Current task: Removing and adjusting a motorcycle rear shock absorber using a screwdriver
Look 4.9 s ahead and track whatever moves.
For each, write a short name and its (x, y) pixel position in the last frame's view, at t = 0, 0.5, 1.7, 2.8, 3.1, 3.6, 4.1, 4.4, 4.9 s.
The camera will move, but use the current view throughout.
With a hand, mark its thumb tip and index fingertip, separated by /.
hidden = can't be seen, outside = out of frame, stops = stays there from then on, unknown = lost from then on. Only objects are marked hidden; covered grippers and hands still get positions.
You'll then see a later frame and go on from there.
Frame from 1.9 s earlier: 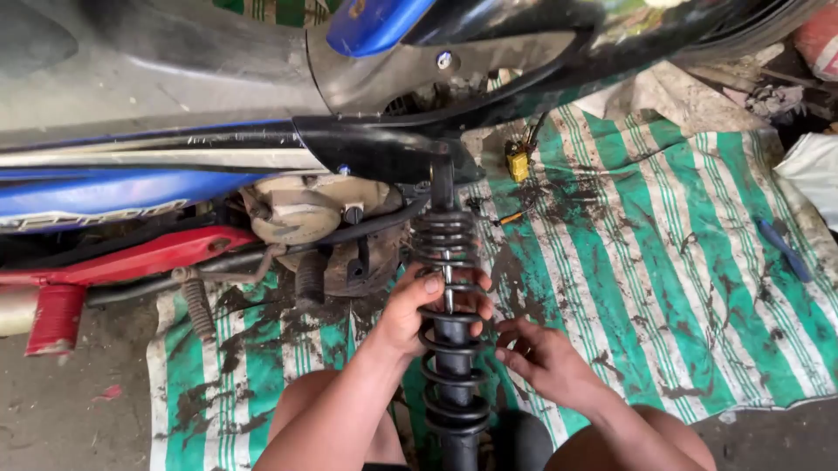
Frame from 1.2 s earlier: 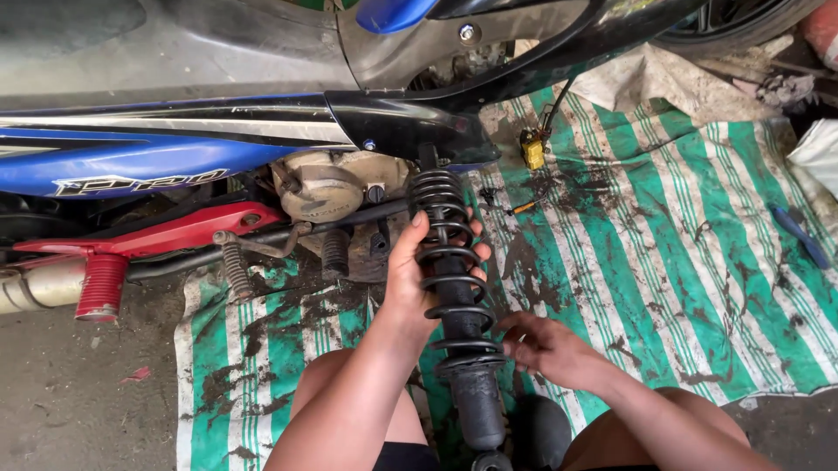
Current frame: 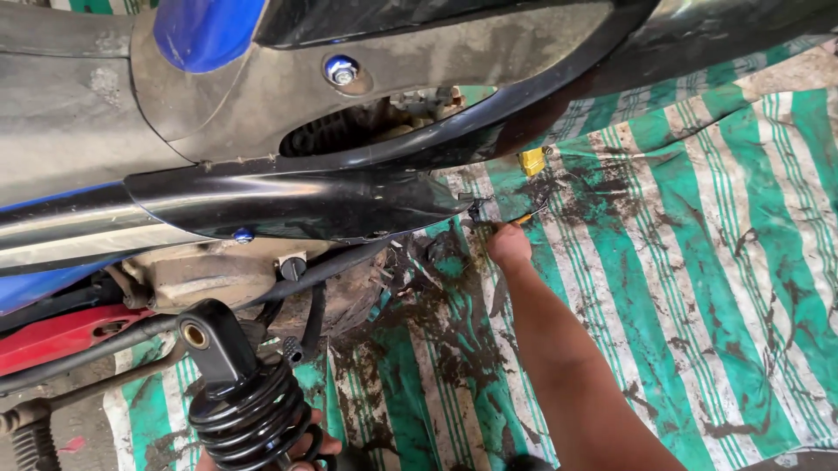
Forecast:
black coil-spring shock absorber: (262, 438) (275, 436) outside outside outside outside outside outside outside
small screwdriver with yellow-orange handle: (520, 221) hidden outside outside outside outside outside outside outside
left hand: (319, 446)/(295, 386) (304, 446)/(290, 380) (344, 420)/(434, 444) outside/(396, 447) outside/(369, 432) (373, 455)/(415, 419) (368, 452)/(416, 424) outside/(443, 465) outside
right hand: (486, 233)/(494, 227) (500, 223)/(518, 230) outside outside outside outside outside outside outside

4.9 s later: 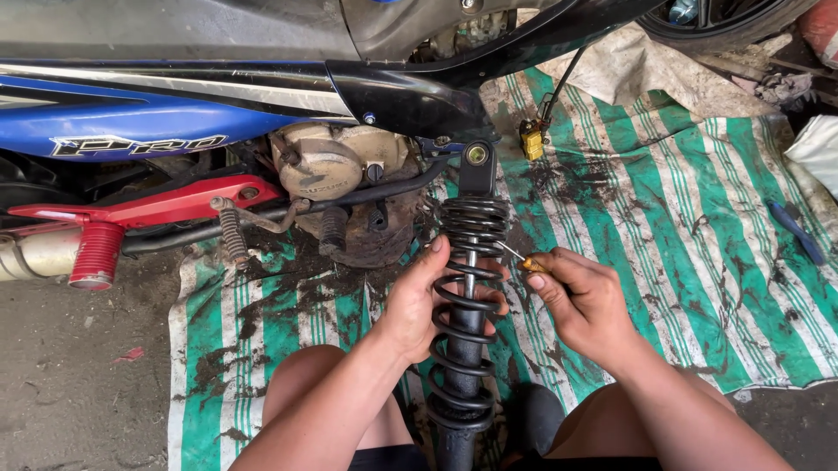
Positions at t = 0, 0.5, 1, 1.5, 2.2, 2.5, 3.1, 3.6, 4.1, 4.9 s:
black coil-spring shock absorber: (467, 309) (465, 310) (474, 316) (478, 324) (481, 323) (472, 308) (475, 297) (474, 276) (472, 275) (453, 262)
small screwdriver with yellow-orange handle: (526, 263) (525, 269) (530, 273) (530, 281) (534, 285) (524, 268) (526, 276) (523, 262) (517, 255) (502, 251)
left hand: (438, 229)/(496, 256) (446, 241)/(476, 228) (450, 260)/(489, 241) (500, 309)/(503, 253) (508, 308)/(509, 258) (507, 287)/(490, 224) (516, 298)/(480, 219) (521, 282)/(460, 207) (519, 275)/(458, 205) (503, 259)/(442, 200)
right hand: (532, 271)/(521, 271) (542, 276)/(518, 284) (526, 284)/(520, 271) (540, 281)/(533, 317) (549, 279)/(554, 320) (530, 270)/(525, 298) (539, 271)/(544, 308) (528, 269)/(514, 272) (525, 255)/(517, 289) (507, 255)/(507, 281)

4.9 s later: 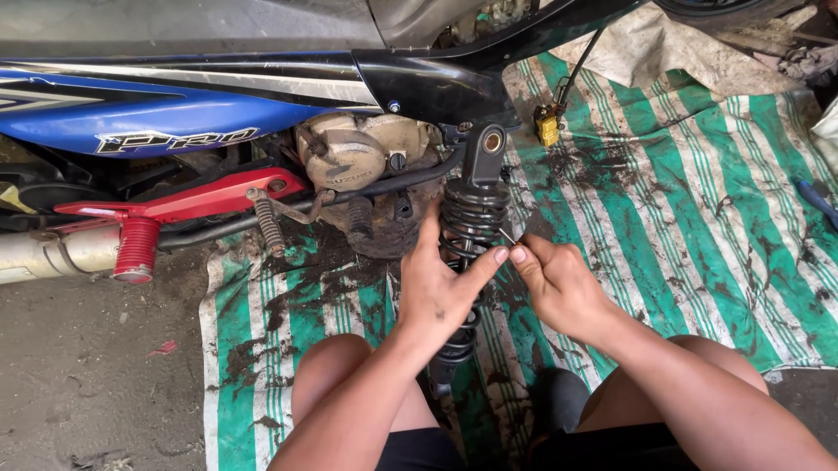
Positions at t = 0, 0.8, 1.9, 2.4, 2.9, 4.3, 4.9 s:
black coil-spring shock absorber: (463, 255) (453, 233) (464, 279) (471, 269) (457, 236) (466, 278) (462, 282)
small screwdriver with yellow-orange handle: (513, 243) (515, 245) (522, 254) (530, 254) stops
left hand: (514, 251)/(451, 193) (497, 233)/(431, 172) (478, 257)/(474, 230) (517, 277)/(462, 203) (504, 241)/(432, 191) (490, 255)/(472, 224) (475, 266)/(472, 231)
right hand: (519, 248)/(519, 274) (525, 248)/(535, 292) (533, 260)/(533, 288) (524, 262)/(538, 288) (520, 267)/(543, 286) stops

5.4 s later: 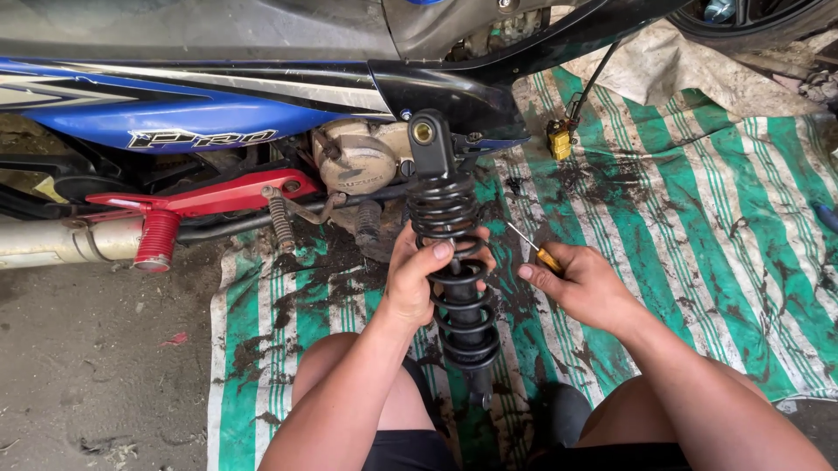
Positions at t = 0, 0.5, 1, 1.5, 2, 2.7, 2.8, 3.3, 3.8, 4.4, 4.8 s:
black coil-spring shock absorber: (454, 268) (441, 258) (420, 243) (429, 248) (486, 263) (515, 412) (511, 425) (468, 464) outside outside outside
small screwdriver with yellow-orange handle: (541, 253) (541, 254) (540, 255) (512, 307) hidden hidden hidden (443, 302) stops
left hand: (449, 244)/(456, 216) (424, 213)/(430, 206) (406, 205)/(394, 194) (451, 229)/(424, 208) (493, 301)/(472, 240) (490, 333)/(489, 305) (485, 328)/(482, 317) (480, 356)/(478, 349) outside outside outside
right hand: (525, 274)/(553, 290) (524, 274)/(550, 291) (525, 272)/(549, 291) (517, 311)/(524, 311) (591, 239)/(569, 207) (560, 446)/(568, 425) (558, 456)/(559, 430) outside/(493, 453) outside outside outside

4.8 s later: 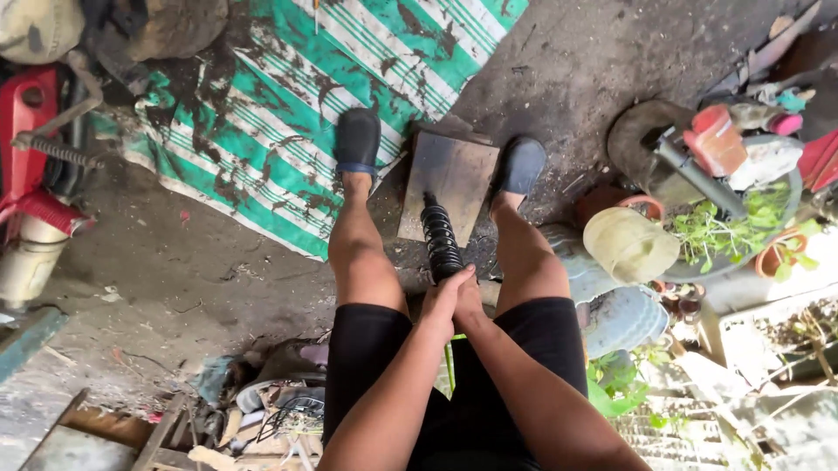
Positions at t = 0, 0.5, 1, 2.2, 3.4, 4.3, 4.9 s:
black coil-spring shock absorber: (441, 243) (443, 236) (412, 222) (450, 247) (442, 253) stops
left hand: (485, 265)/(458, 282) (462, 270)/(447, 280) (452, 258)/(417, 252) (465, 281)/(449, 284) (467, 297)/(437, 291) (466, 301)/(440, 292) (464, 291)/(435, 283)
right hand: (446, 272)/(448, 282) (439, 267)/(440, 276) (430, 249)/(431, 260) (431, 276)/(432, 285) (426, 284)/(428, 292) (429, 286)/(432, 294) (429, 278)/(434, 286)

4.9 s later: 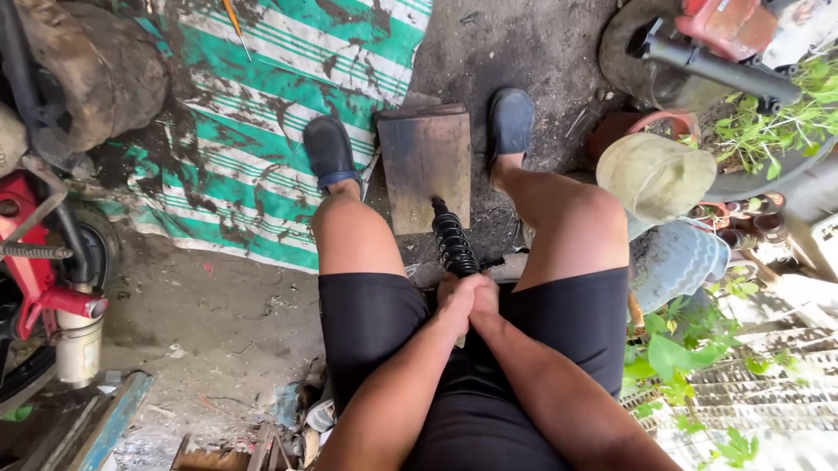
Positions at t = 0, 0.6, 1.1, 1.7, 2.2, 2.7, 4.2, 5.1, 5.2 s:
black coil-spring shock absorber: (452, 243) (453, 239) (453, 239) (452, 242) (447, 241) (450, 252) (450, 250) (565, 339) (650, 442)
left hand: (488, 277)/(462, 276) (490, 265)/(453, 268) (491, 280)/(450, 281) (490, 279)/(453, 277) (488, 276)/(455, 275) (481, 291)/(454, 289) (486, 290)/(463, 290) (239, 252)/(463, 169) unknown
right hand: (451, 275)/(461, 280) (448, 278)/(459, 281) (445, 283)/(455, 286) (442, 280)/(454, 281) (444, 279)/(455, 280) (437, 293)/(450, 293) (439, 296)/(455, 292) outside/(728, 400) outside

